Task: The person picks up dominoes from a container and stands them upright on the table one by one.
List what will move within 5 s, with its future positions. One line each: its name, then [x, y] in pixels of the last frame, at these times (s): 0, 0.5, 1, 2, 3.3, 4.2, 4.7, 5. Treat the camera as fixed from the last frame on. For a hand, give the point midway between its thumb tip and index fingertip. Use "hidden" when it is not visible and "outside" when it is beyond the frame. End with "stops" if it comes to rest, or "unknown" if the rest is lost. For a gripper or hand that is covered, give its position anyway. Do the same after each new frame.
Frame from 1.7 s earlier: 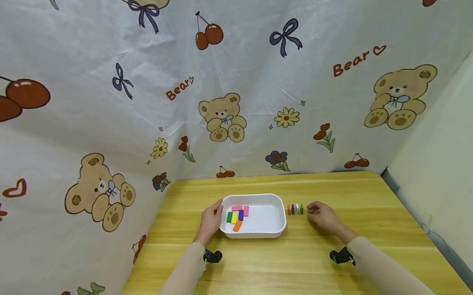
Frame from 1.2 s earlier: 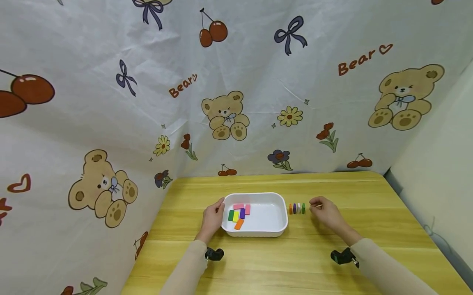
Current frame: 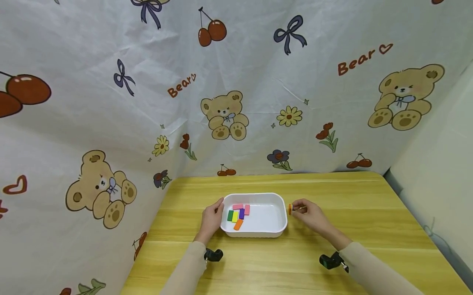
right hand: [296, 210] [285, 210] [276, 208] [263, 209] [253, 212] stops

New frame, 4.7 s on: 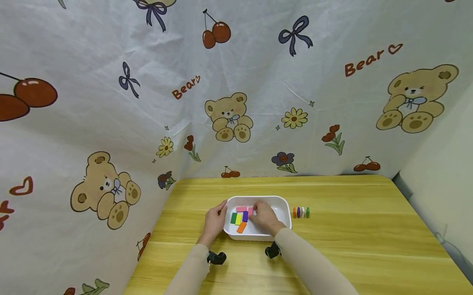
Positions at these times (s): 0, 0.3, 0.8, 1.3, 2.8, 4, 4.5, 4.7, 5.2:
pink domino: [251, 211] [251, 211] [253, 212] [252, 211] [254, 211] [256, 209] [257, 209] [259, 206] [265, 205]
right hand: [254, 215] [256, 214] [259, 215] [254, 214] [258, 213] [258, 212] [259, 214] [262, 213] [268, 213]

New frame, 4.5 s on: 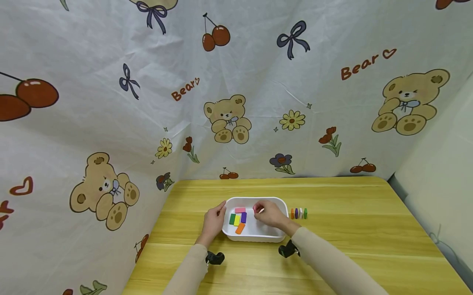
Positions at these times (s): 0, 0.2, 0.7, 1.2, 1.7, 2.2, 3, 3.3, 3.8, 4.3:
pink domino: [256, 210] [257, 207] [263, 206] [272, 206] [281, 205] [287, 203] [300, 205] [304, 207] [306, 204] [310, 205]
right hand: [258, 215] [260, 214] [266, 213] [275, 214] [284, 211] [290, 208] [302, 211] [305, 211] [308, 209] [312, 210]

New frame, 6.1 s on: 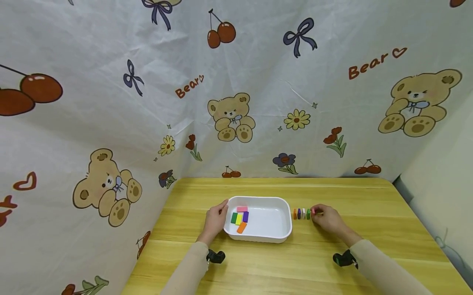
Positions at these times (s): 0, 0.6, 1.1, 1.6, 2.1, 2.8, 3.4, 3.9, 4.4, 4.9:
right hand: [316, 215] [317, 215] [321, 221] [315, 224] [308, 225] [295, 219] [282, 217] [271, 217] [265, 217] [259, 219]

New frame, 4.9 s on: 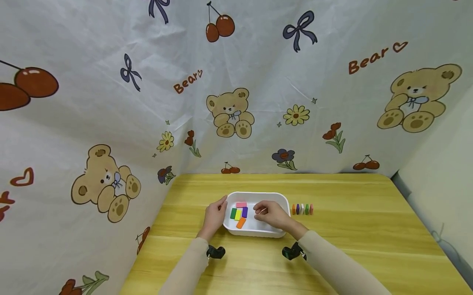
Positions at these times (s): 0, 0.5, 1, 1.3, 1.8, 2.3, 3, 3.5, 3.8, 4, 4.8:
orange domino: [241, 223] [241, 223] [241, 223] [241, 223] [239, 224] [239, 223] [246, 226] [253, 222] stops
right hand: [258, 215] [251, 218] [245, 221] [244, 223] [245, 225] [241, 227] [250, 227] [260, 224] [263, 222] [261, 222] [256, 222]

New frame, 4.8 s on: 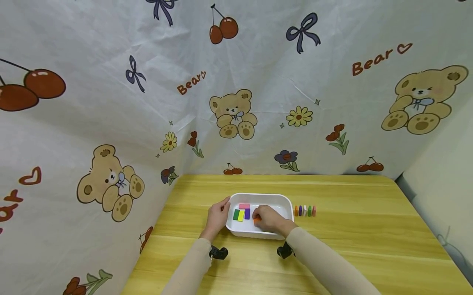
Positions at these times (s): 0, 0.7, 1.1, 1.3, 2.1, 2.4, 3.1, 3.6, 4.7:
orange domino: [256, 220] [257, 213] [258, 210] [260, 210] [271, 210] [276, 210] [293, 207] [298, 209] [298, 217]
right hand: [258, 223] [260, 215] [260, 213] [261, 214] [271, 214] [277, 214] [294, 209] [300, 212] [300, 221]

